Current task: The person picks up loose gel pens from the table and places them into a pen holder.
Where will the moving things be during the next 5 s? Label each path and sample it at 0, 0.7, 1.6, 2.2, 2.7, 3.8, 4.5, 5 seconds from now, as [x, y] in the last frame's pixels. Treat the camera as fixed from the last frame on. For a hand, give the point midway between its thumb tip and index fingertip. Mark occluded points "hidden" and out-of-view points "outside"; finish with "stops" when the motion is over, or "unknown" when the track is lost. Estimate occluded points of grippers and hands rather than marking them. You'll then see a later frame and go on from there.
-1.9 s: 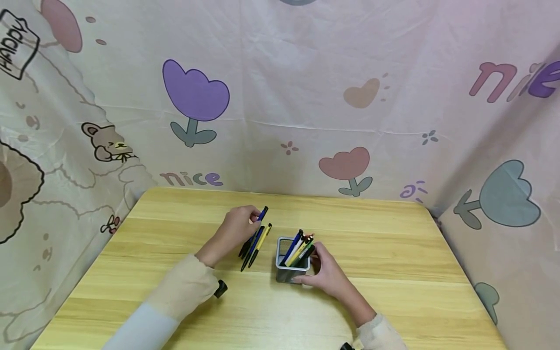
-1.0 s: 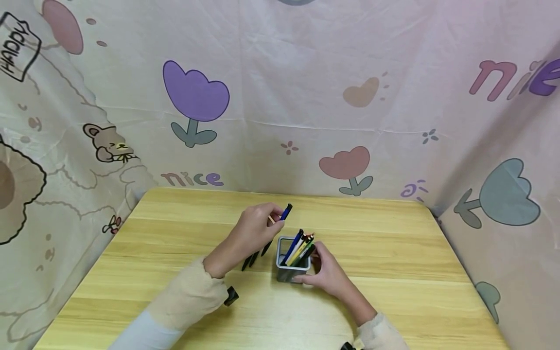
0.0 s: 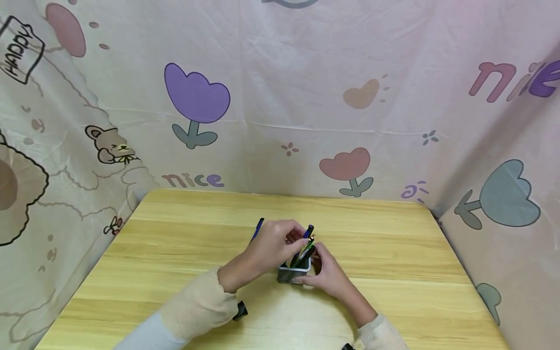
blue gel pen: [301, 244] [306, 256] [307, 261] stops
left hand: [302, 242] [304, 257] [304, 264] [288, 234] [262, 218] [248, 229] [246, 229] [249, 224]

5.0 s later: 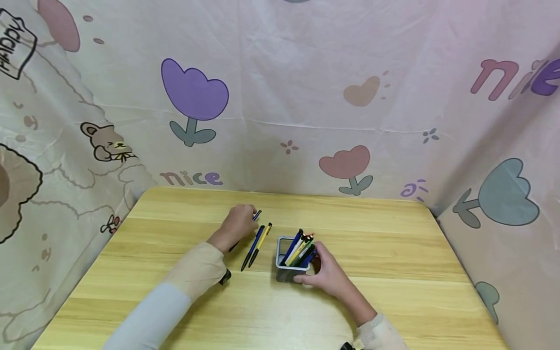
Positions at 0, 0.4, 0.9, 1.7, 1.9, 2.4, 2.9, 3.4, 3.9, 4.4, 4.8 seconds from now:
blue gel pen: [248, 227] [251, 225] [264, 217] [288, 222] [292, 225] [300, 241] [303, 249] [304, 254] [303, 256] stops
left hand: [248, 223] [254, 216] [266, 211] [292, 217] [296, 221] [304, 237] [304, 248] [303, 255] [301, 259] [300, 259] [297, 250]

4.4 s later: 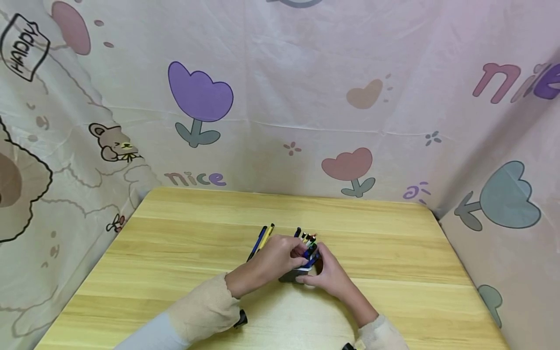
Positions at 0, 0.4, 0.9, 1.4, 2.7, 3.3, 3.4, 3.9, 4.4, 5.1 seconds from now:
blue gel pen: [257, 244] [257, 244] [257, 244] [257, 244] [253, 247] [253, 235] [252, 235] [257, 225] [268, 219] [287, 217]
left hand: [302, 259] [299, 250] [279, 227] [260, 220] [253, 236] [255, 230] [255, 229] [262, 220] [275, 213] [293, 215]

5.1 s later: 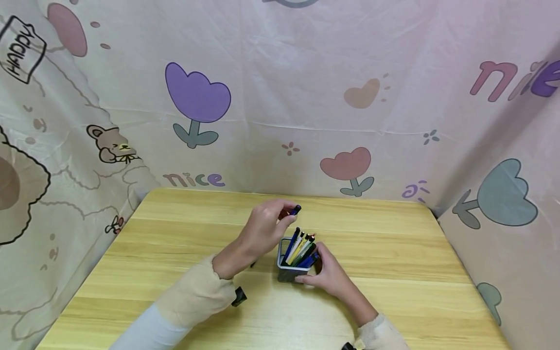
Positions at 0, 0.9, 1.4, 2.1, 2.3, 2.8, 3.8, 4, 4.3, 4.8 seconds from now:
blue gel pen: [285, 218] [300, 242] [304, 249] [305, 254] [304, 254] [301, 257] stops
yellow gel pen: [253, 264] [253, 264] [253, 264] [253, 264] [253, 264] [253, 264] [253, 264] [253, 264] [259, 243] [258, 243]
left hand: [291, 215] [305, 236] [307, 246] [306, 253] [304, 253] [300, 244] [263, 226] [260, 230] [258, 232] [261, 237]

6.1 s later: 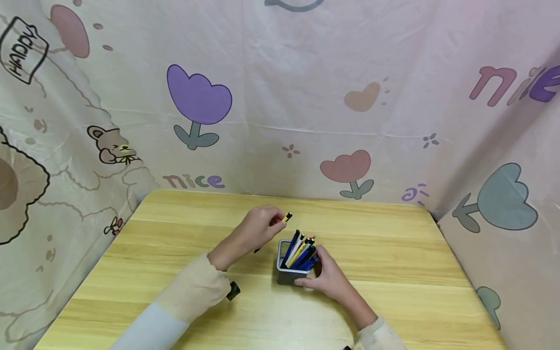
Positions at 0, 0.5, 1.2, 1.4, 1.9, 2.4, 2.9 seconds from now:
yellow gel pen: [273, 232] [288, 233] [295, 242] [296, 246] [294, 252] [295, 256] [296, 257]
left hand: [279, 224] [292, 226] [298, 233] [298, 240] [296, 251] stops

